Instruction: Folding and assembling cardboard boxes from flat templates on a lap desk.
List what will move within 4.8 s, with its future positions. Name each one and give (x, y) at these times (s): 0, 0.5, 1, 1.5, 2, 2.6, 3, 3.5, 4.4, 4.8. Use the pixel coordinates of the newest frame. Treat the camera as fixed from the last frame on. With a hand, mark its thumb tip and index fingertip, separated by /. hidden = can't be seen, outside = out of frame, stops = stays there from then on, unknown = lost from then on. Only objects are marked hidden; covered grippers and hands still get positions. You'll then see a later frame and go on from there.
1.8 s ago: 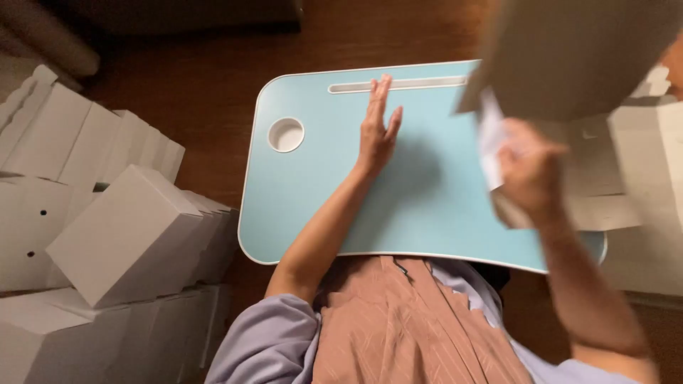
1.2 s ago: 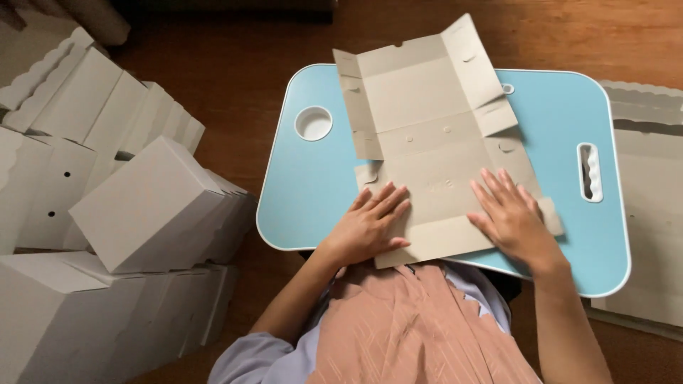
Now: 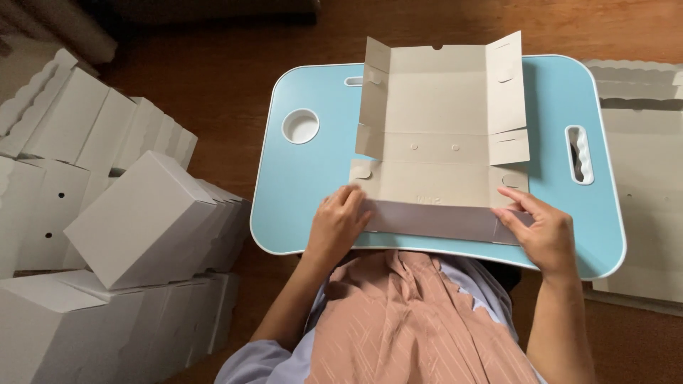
white and tan cardboard box template: (440, 144) (436, 143) (437, 144) (435, 158) (435, 165) (436, 160) (438, 156) (435, 156) (433, 154) (431, 152)
left hand: (366, 217)/(362, 198) (419, 258)/(430, 215) (388, 254)/(390, 208) (362, 250)/(375, 225) (351, 225)/(354, 218) (353, 183)/(354, 164) (355, 160)/(357, 159) (418, 192)/(419, 152) (439, 205)/(445, 171) (439, 207)/(444, 172)
right hand: (497, 215)/(505, 186) (423, 239)/(428, 204) (500, 258)/(480, 216) (503, 267)/(492, 240) (533, 257)/(517, 248) (535, 209)/(528, 189) (522, 169)/(522, 172) (504, 176)/(535, 147) (439, 108)/(439, 85) (448, 99)/(457, 76)

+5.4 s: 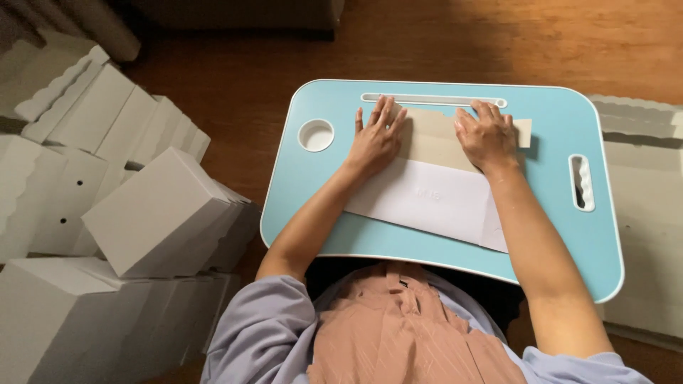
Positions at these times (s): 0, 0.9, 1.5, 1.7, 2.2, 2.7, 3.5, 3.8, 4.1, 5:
left hand: (396, 137)/(405, 111) (397, 143)/(411, 104) (390, 124)/(396, 124) (390, 125)/(391, 129) (384, 124)/(387, 127) (389, 125)/(390, 128) (429, 166)/(436, 142) (431, 166)/(437, 141) (432, 165)/(439, 139) (421, 144)/(413, 118)
right hand: (455, 124)/(459, 111) (447, 118)/(465, 115) (483, 132)/(478, 121) (490, 133)/(485, 142) (522, 133)/(512, 147) (445, 176)/(451, 147) (440, 176)/(443, 150) (439, 163)/(442, 143) (442, 155)/(444, 135) (451, 142)/(457, 125)

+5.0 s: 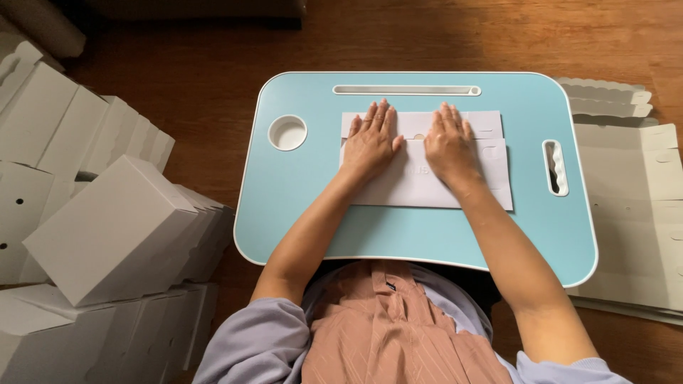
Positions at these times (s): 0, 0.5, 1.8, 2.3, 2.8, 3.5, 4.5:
left hand: (400, 137)/(390, 110) (384, 129)/(372, 103) (380, 130)/(372, 103) (381, 130)/(373, 102) (388, 131)/(380, 105) (368, 130)/(361, 104) (380, 130)/(378, 108)
right hand: (431, 133)/(436, 114) (402, 134)/(406, 113) (440, 126)/(461, 104) (387, 150)/(389, 123) (449, 120)/(464, 100) (453, 121)/(462, 99) (456, 123)/(474, 102)

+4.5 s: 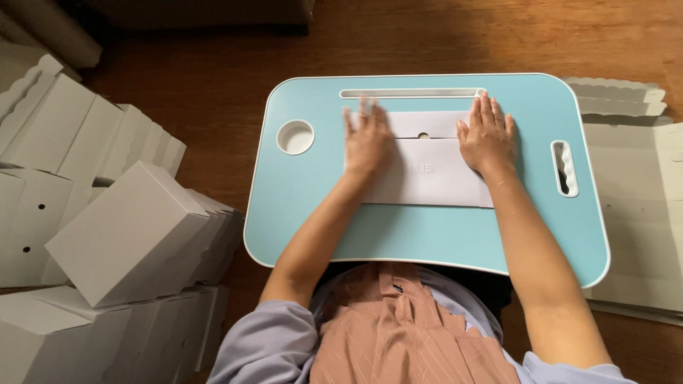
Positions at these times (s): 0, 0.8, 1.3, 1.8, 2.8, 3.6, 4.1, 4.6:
white and tan cardboard box template: (425, 158) (421, 156) (422, 157) (418, 156) (436, 149) (429, 153) (430, 153) (433, 159)
left hand: (383, 130)/(381, 109) (376, 137)/(369, 112) (374, 138)/(369, 113) (373, 137)/(368, 112) (382, 136)/(383, 116) (381, 148)/(375, 122) (389, 159)/(376, 128) (390, 176)/(382, 135)
right hand: (458, 121)/(476, 101) (422, 132)/(428, 112) (419, 133)/(431, 109) (451, 128)/(460, 107) (466, 120)/(481, 100) (455, 144)/(456, 126) (455, 140)/(470, 123) (450, 142)/(480, 133)

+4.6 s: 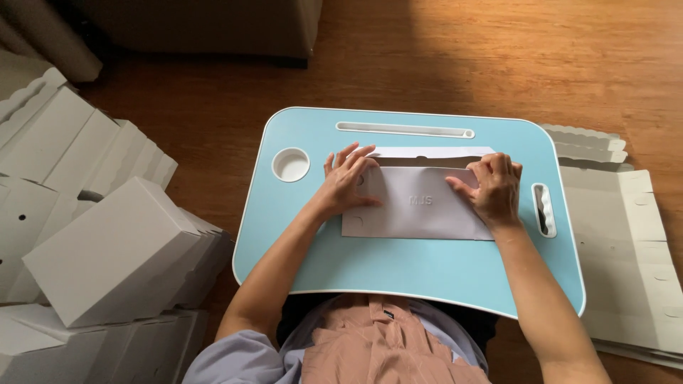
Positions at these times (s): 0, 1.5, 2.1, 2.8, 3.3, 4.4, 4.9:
white and tan cardboard box template: (425, 194) (422, 201) (418, 209) (420, 195) (416, 197) (421, 203) (417, 203)
left hand: (383, 207)/(378, 167) (358, 275)/(358, 235) (349, 281)/(345, 288) (335, 263)/(324, 242) (358, 277)/(362, 269) (418, 327)/(439, 296) (405, 301)/(416, 268)
right hand: (442, 179)/(470, 173) (479, 277)/(506, 248) (492, 304)/(486, 300) (428, 315)/(428, 286) (437, 309)/(425, 286) (468, 268)/(490, 241) (434, 280)/(431, 253)

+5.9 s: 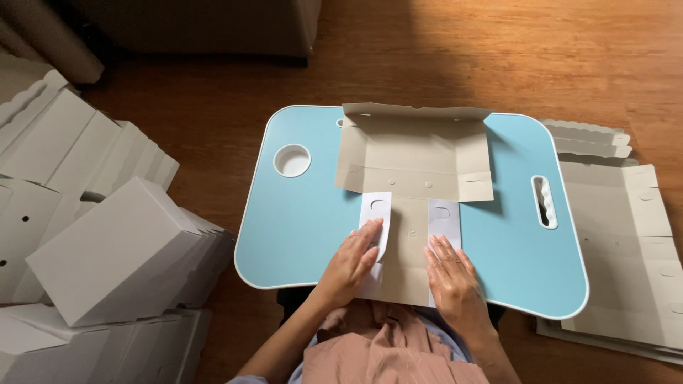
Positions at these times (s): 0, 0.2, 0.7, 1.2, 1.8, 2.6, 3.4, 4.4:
left hand: (375, 251)/(381, 222) (378, 253)/(384, 230) (416, 280)/(426, 241) (420, 290)/(431, 256) (422, 291)/(434, 257) (360, 205)/(346, 173) (389, 167)/(401, 158) (373, 166)/(380, 158)
right hand: (430, 274)/(426, 248) (430, 274)/(426, 248) (432, 274)/(425, 252) (487, 214)/(490, 193) (429, 190)/(432, 166) (430, 197)/(426, 182) (431, 190)/(430, 188) (421, 189)/(441, 152)

